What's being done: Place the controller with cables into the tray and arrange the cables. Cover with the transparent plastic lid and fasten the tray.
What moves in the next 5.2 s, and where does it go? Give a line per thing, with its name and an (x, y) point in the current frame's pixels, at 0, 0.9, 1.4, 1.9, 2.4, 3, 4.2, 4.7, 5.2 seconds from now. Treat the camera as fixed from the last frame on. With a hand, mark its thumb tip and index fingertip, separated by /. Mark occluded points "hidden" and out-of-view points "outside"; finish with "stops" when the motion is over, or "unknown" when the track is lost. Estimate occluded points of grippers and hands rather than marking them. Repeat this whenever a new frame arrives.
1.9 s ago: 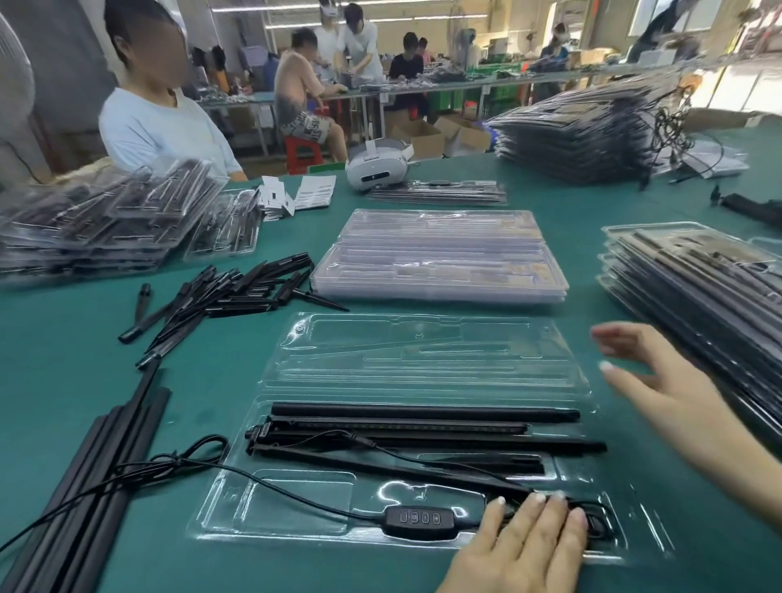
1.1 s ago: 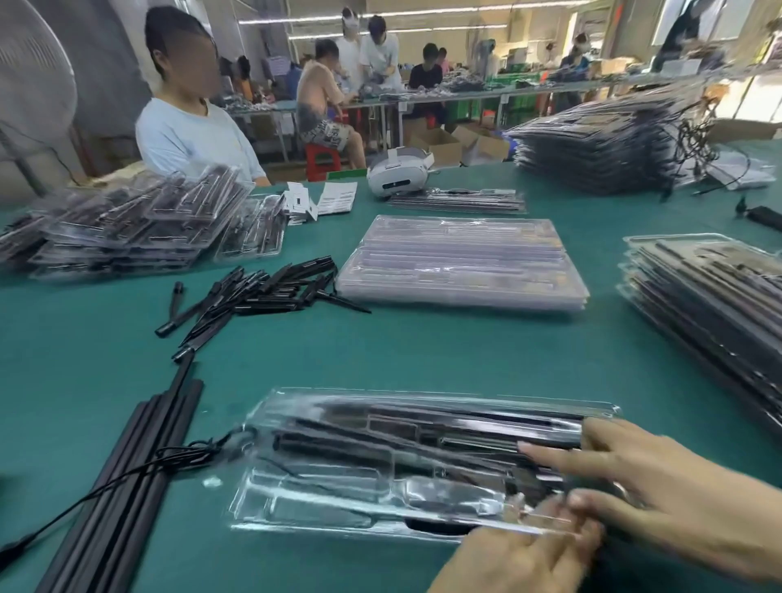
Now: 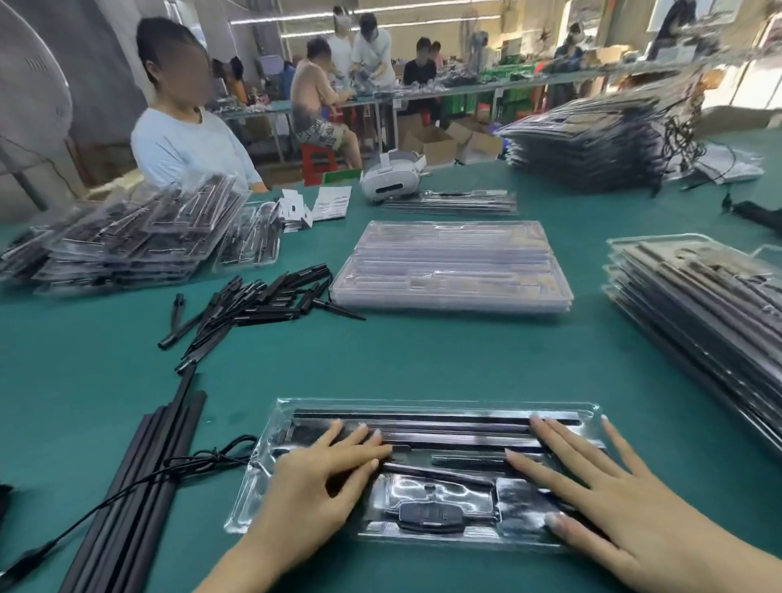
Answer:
clear plastic clamshell tray: (437, 471) (434, 468) (422, 474) (419, 480) (420, 475) (414, 485) (412, 479) (441, 472) (447, 475)
left hand: (375, 460)/(398, 434) (405, 484)/(423, 444) (538, 496)/(565, 447) (537, 487)/(564, 440) (538, 485)/(564, 437) (579, 524)/(626, 488) (581, 502)/(582, 432) (400, 465)/(412, 400) (418, 473)/(422, 397)
right hand: (547, 509)/(518, 445) (541, 509)/(509, 452) (641, 461)/(649, 422) (618, 525)/(549, 376) (620, 527)/(531, 391) (592, 492)/(521, 377) (613, 514)/(526, 393) (439, 458)/(447, 361) (417, 494)/(448, 381)

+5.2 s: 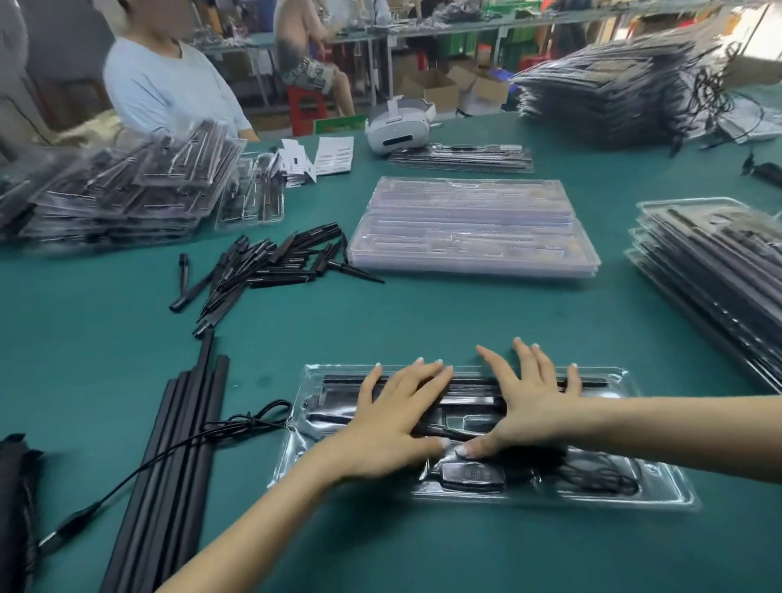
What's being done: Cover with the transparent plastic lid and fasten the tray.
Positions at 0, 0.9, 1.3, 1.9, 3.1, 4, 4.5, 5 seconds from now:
black controller with cables: (470, 474) (470, 474) (470, 474) (481, 462) (486, 469) stops
left hand: (454, 434)/(455, 362) (478, 457)/(465, 360) (373, 375)/(368, 337) (241, 448)/(284, 452) (288, 511)/(281, 497) (277, 491)/(286, 499) (272, 488)/(283, 492) (277, 492)/(280, 484)
right hand: (453, 454)/(476, 345) (468, 452)/(471, 351) (452, 451)/(465, 350) (462, 437)/(468, 346) (474, 443)/(472, 346) (480, 441)/(477, 345) (299, 471)/(295, 344) (308, 487)/(276, 393)

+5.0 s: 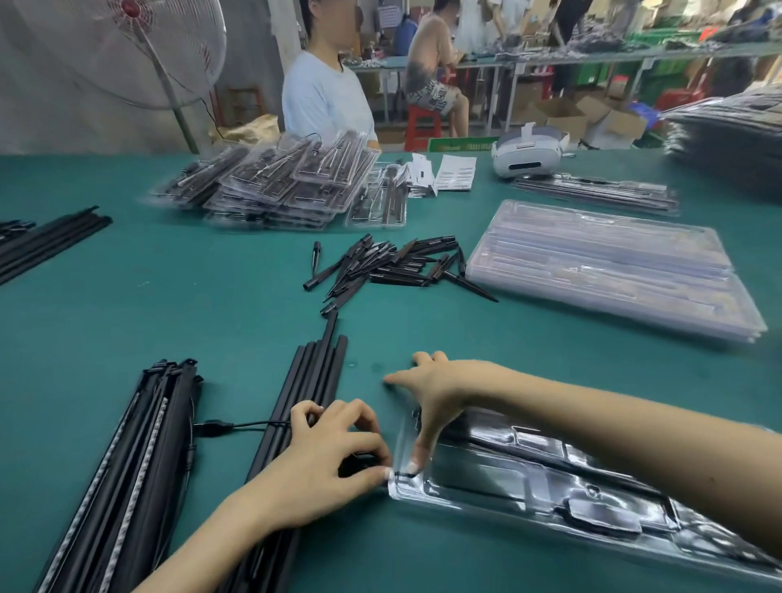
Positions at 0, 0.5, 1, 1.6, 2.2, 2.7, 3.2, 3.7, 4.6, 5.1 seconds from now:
clear plastic clamshell tray: (586, 483) (573, 487) (559, 483) (559, 476) (556, 471) (583, 475) (612, 508) (594, 493) (592, 502) (605, 501)
black controller with cables: (604, 516) (602, 518) (614, 518) (607, 512) (614, 518) (600, 509) (619, 552) (609, 548) (599, 550) (603, 546)
left hand: (393, 468)/(387, 463) (437, 454)/(389, 424) (431, 467)/(411, 400) (427, 463)/(389, 434) (427, 463)/(408, 413) (418, 475)/(396, 477) (416, 451)/(425, 451) (421, 441)/(407, 426) (422, 470)/(405, 428) (433, 446)/(430, 450)
right hand: (411, 475)/(386, 381) (418, 466)/(354, 373) (420, 466)/(354, 380) (419, 469)/(353, 376) (419, 461)/(351, 383) (402, 439)/(394, 371) (418, 443)/(413, 422) (421, 438)/(419, 423) (417, 452)/(409, 433) (449, 376)/(437, 372)

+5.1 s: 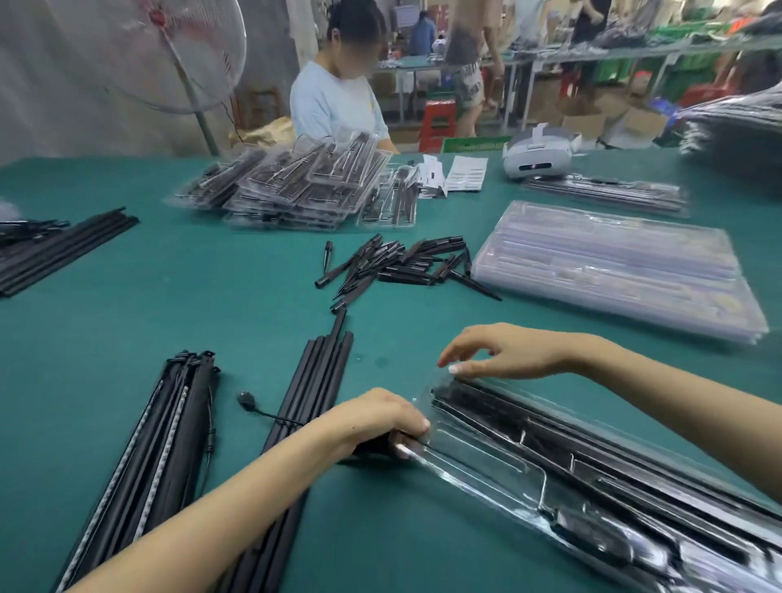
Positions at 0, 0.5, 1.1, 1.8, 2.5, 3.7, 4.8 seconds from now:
clear plastic clamshell tray: (593, 489) (613, 502) (604, 500) (581, 485) outside (640, 474) (587, 473)
black controller with cables: (593, 534) (577, 524) (574, 529) (556, 519) outside (617, 513) (619, 509)
left hand: (432, 435)/(429, 438) (425, 421)/(422, 429) (622, 495)/(637, 434) (478, 376)/(451, 356) (663, 370)/(644, 377) (418, 395)/(421, 392) (451, 445)/(427, 423)
right hand: (448, 369)/(438, 366) outside outside outside outside (628, 508)/(612, 502) (440, 450)/(391, 388)

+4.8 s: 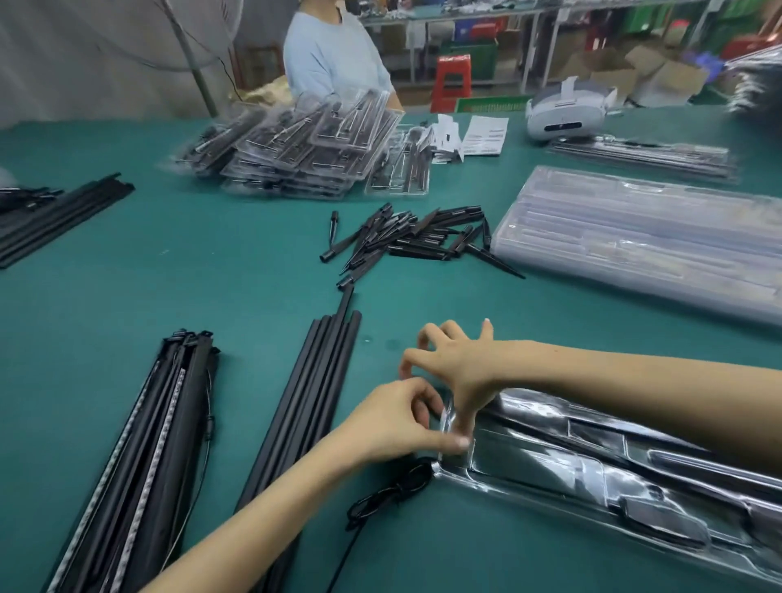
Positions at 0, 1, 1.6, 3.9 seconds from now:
clear plastic clamshell tray: (623, 477) (629, 472) (644, 484) hidden
black controller with cables: (663, 521) (663, 508) (658, 522) outside
left hand: (469, 440)/(442, 414) (453, 433)/(447, 421) (442, 444)/(446, 421) outside
right hand: (455, 443)/(403, 374) (450, 424)/(438, 397) (445, 433)/(448, 402) unknown

